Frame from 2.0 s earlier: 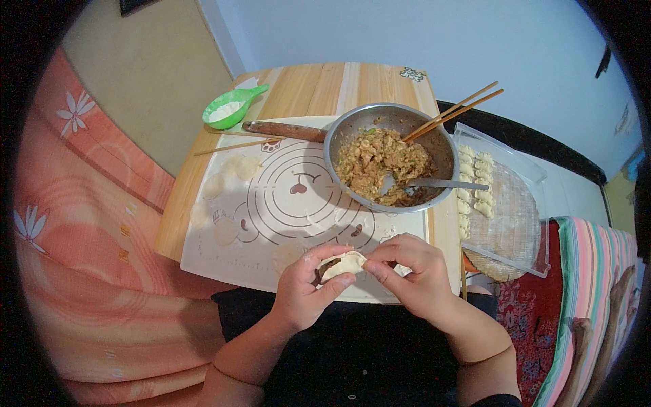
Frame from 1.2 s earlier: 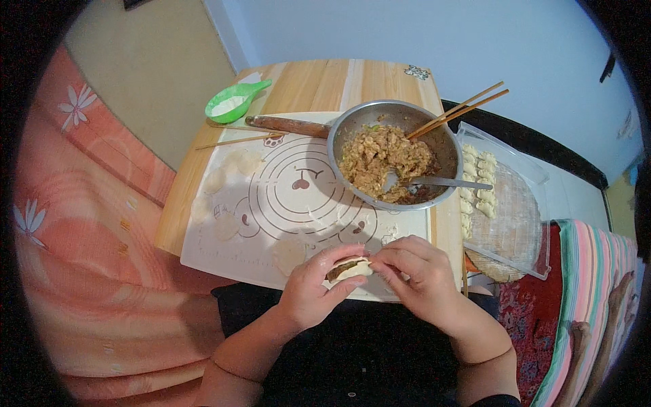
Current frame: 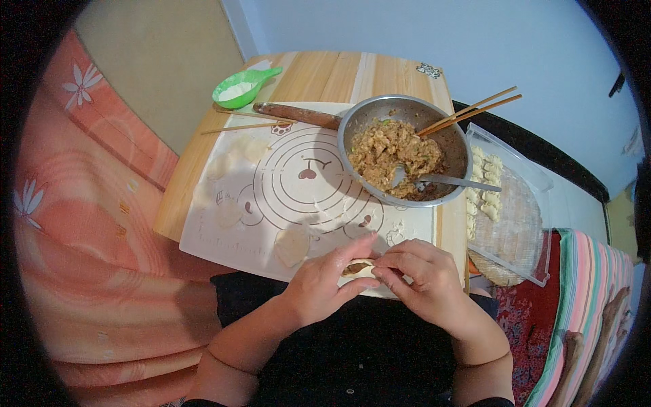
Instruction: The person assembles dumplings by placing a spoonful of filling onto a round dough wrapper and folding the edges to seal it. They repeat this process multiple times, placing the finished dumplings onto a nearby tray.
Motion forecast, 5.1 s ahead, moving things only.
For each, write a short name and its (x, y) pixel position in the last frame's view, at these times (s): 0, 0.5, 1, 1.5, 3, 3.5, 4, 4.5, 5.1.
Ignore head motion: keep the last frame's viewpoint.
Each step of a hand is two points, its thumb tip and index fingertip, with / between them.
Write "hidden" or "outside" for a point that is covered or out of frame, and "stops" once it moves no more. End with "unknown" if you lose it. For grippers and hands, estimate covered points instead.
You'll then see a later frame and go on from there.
filled dumpling: (359, 272) (358, 251) (362, 257) (366, 260) (367, 272) (366, 264) (366, 265) (368, 263) (361, 252)
left hand: (371, 284)/(368, 235) (365, 268)/(369, 232) (369, 271)/(374, 236) (374, 273)/(377, 238) (368, 265)/(374, 247) (362, 256)/(370, 242) (361, 255)/(371, 242) (361, 253)/(371, 239) (360, 254)/(365, 225)
right hand: (381, 274)/(381, 262) (382, 269)/(387, 250) (380, 266)/(380, 253) (381, 269)/(381, 249) (378, 260)/(373, 242) (376, 255)/(375, 230) (375, 256)/(370, 232) (380, 252)/(376, 226) (378, 255)/(377, 225)

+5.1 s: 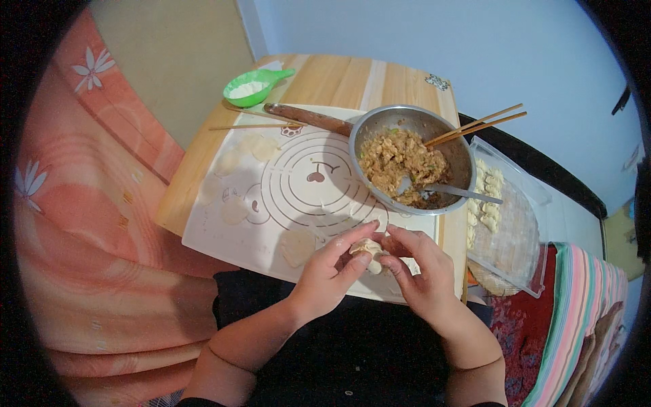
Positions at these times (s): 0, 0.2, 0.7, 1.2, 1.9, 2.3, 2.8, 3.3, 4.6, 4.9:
filled dumpling: (368, 254) (377, 260) (375, 259) (370, 256) (362, 250) (360, 255) (367, 271) (381, 246) (481, 227) (487, 231)
left hand: (366, 257)/(372, 229) (372, 265)/(382, 239) (374, 266)/(382, 239) (372, 265)/(378, 236) (371, 257)/(376, 236) (343, 227)/(377, 236) (352, 232)/(379, 232) (336, 223)/(335, 196) (320, 213)/(320, 186) (327, 217)/(324, 198)
right hand: (384, 258)/(386, 229) (386, 262)/(383, 237) (385, 258)/(387, 232) (387, 257)/(389, 231) (386, 253)/(391, 232) (381, 262)/(385, 236) (368, 287)/(364, 251) (384, 254)/(386, 234) (484, 236)/(479, 225) (492, 237)/(494, 221)

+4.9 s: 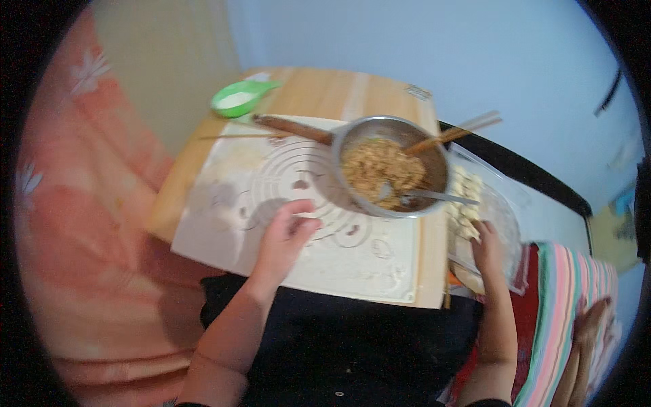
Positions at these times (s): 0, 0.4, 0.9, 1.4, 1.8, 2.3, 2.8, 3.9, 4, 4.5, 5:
left hand: (313, 222)/(310, 205) (239, 194)/(239, 189) (220, 189)/(221, 184) (320, 193)/(316, 166) (311, 178)/(317, 161) (309, 171)/(322, 164) (287, 168)/(312, 168) (302, 180)/(312, 179) (299, 179)/(307, 179) (288, 174)/(302, 169) (283, 172)/(298, 189)
right hand: (472, 239)/(474, 223) (385, 264)/(387, 263) (325, 200)/(329, 202) (321, 174)/(308, 171) (322, 163)/(313, 165) (340, 169)/(307, 168) (289, 218)/(291, 198) (318, 144)/(316, 162) (312, 144)/(311, 160) (307, 166)/(311, 179) (321, 158)/(325, 177)

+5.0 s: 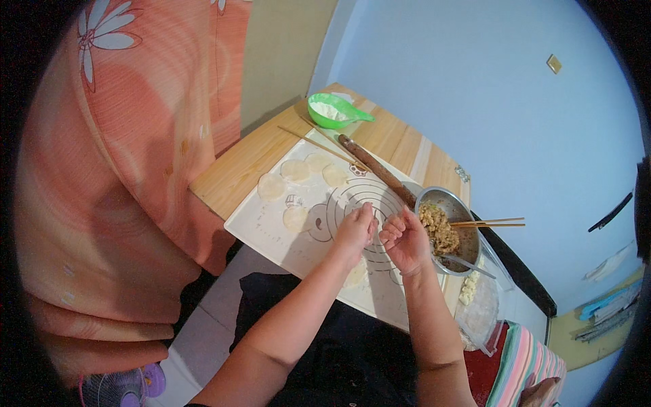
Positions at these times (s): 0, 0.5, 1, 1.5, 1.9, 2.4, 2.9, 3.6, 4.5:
round dough wrapper: (335, 174) (335, 174) (335, 174) (335, 174) (337, 169) (343, 177) (402, 241) (418, 287) (411, 272)
left hand: (368, 203)/(375, 223) (388, 217)/(391, 204) (384, 222)/(384, 214) (339, 198)/(333, 172) (331, 190)/(327, 172) (335, 184)/(336, 178) (390, 234)/(404, 237) (407, 284)/(407, 283) (395, 253)/(400, 257)
right hand: (406, 207)/(406, 223) (398, 208)/(390, 208) (383, 193)/(383, 185) (342, 176)/(343, 165) (340, 175)/(342, 167) (345, 177)/(348, 171) (408, 263)/(406, 254) (416, 282)/(415, 278) (471, 269)/(471, 263)

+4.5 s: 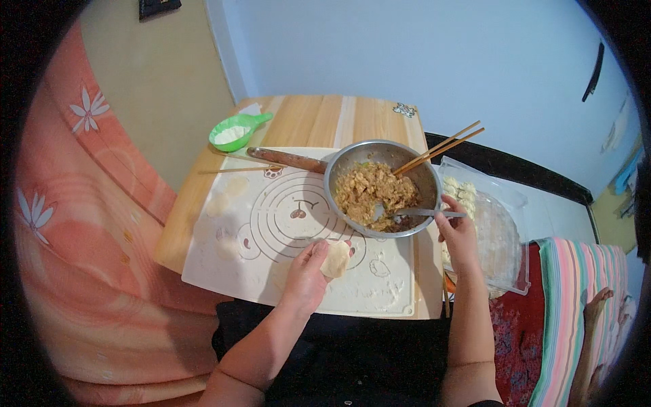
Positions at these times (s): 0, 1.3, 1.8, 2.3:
round dough wrapper: (335, 258) (323, 245) (324, 247) (328, 215)
metal spoon: (425, 213) (397, 217) (407, 211) (417, 190)
left hand: (323, 241)/(338, 241) (308, 234)/(325, 230) (308, 238)/(325, 228) (305, 205)/(326, 194)
right hand: (436, 215)/(437, 206) (416, 210)/(403, 215) (438, 198)/(423, 203) (458, 189)/(442, 189)

